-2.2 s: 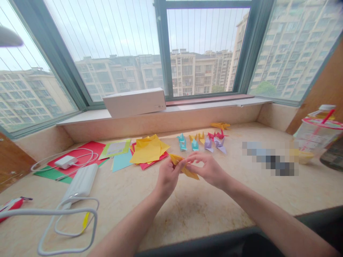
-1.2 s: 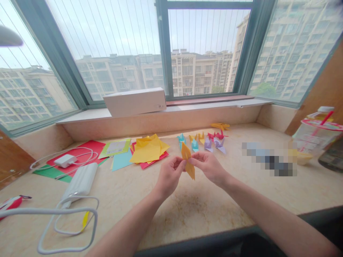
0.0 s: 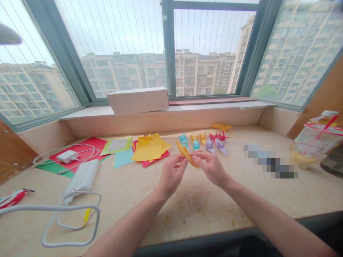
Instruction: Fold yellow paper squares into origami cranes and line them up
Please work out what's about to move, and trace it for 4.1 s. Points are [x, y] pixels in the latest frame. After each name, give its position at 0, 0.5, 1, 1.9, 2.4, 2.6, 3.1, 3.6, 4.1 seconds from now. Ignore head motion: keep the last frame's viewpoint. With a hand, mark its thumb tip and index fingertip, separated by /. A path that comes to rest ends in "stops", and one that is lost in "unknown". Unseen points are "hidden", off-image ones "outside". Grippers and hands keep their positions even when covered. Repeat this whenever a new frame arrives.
left hand: [189, 161]/[191, 160] [190, 162]/[192, 161] [190, 161]/[193, 162] [187, 159]/[191, 160] [186, 156]/[183, 155] [187, 158]/[185, 159] [189, 161]/[187, 160] [190, 162]/[189, 160] [185, 159]/[186, 158]
right hand: [192, 156]/[188, 158] [190, 160]/[188, 157] [191, 159]/[189, 157] [190, 161]/[188, 156] [193, 158]/[193, 152] [193, 159]/[193, 157] [191, 160]/[191, 159] [192, 160]/[190, 160] [189, 165]/[183, 158]

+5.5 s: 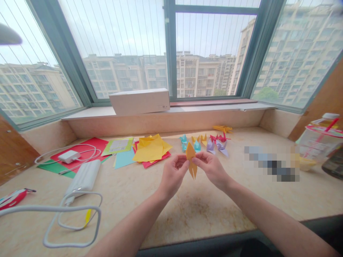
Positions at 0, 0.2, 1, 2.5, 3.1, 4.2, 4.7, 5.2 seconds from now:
yellow folded origami paper: [191, 158] [193, 157] [193, 159] [193, 159] [192, 160] [194, 170] [196, 170] [190, 162]
left hand: [192, 162]/[190, 159] [193, 163]/[192, 163] [194, 165]/[192, 165] [196, 166]/[195, 165] [197, 166]/[193, 166] [198, 167]/[199, 172] [199, 168]/[199, 175] [192, 160]/[194, 165]
right hand: [193, 159]/[192, 159] [194, 157]/[192, 157] [195, 156]/[192, 159] [194, 157]/[191, 158] [194, 157]/[191, 159] [197, 154]/[194, 159] [201, 151]/[198, 158] [202, 149]/[195, 149]

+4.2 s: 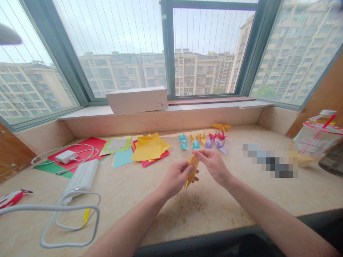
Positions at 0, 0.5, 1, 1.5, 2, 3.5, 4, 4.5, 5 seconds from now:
yellow folded origami paper: [192, 168] [194, 168] [188, 161] [190, 157] [191, 155] [185, 155] [189, 156] stops
left hand: [197, 165]/[197, 170] [197, 166]/[197, 173] [190, 158]/[192, 164] [191, 160]/[193, 164] [191, 158]/[194, 164] [193, 162]/[192, 160] [190, 160]/[190, 161] [189, 159]/[189, 161] [188, 158]/[187, 160]
right hand: [195, 152]/[193, 157] [199, 149]/[196, 156] [200, 147]/[193, 147] [193, 153]/[189, 153] [192, 155]/[191, 158] stops

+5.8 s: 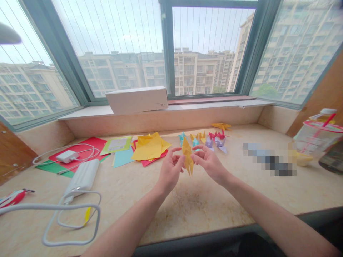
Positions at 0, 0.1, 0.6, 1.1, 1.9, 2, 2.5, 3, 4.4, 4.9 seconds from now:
left hand: [186, 155]/[182, 150] [186, 155]/[183, 150] [189, 158]/[186, 148] [188, 157]/[188, 154] [187, 156]/[185, 149] [187, 156]/[185, 151] [188, 156]/[185, 155] [188, 156]/[184, 151] [189, 157]/[187, 158] [187, 156]/[188, 155]
right hand: [192, 156]/[192, 151] [191, 156]/[193, 153] [191, 156]/[191, 152] [191, 156]/[191, 155] [192, 156]/[191, 151] [192, 156]/[192, 151] [192, 155]/[191, 155] [191, 157]/[190, 150] [193, 158]/[192, 159] [194, 155]/[191, 153]

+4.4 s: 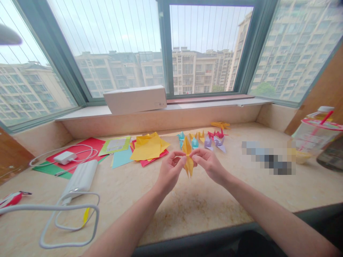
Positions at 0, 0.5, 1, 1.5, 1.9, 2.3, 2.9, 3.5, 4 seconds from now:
right hand: [192, 157]/[190, 158] [192, 154]/[189, 153] [192, 154]/[188, 153] [193, 155]/[190, 157] [192, 154]/[189, 156] [190, 158]/[190, 155] [191, 155]/[190, 152] [189, 160]/[183, 153] [190, 158]/[186, 161]

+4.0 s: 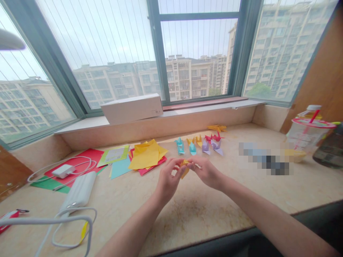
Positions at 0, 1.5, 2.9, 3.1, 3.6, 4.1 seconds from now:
left hand: [185, 166]/[186, 162] [184, 166]/[183, 167] [186, 167]/[187, 169] [183, 164]/[184, 169] [184, 165]/[182, 154] [186, 167]/[184, 159]
right hand: [187, 165]/[183, 167] [187, 163]/[184, 159] [187, 165]/[186, 165] [186, 165]/[183, 161] [189, 161]/[186, 158] [189, 163]/[188, 160]

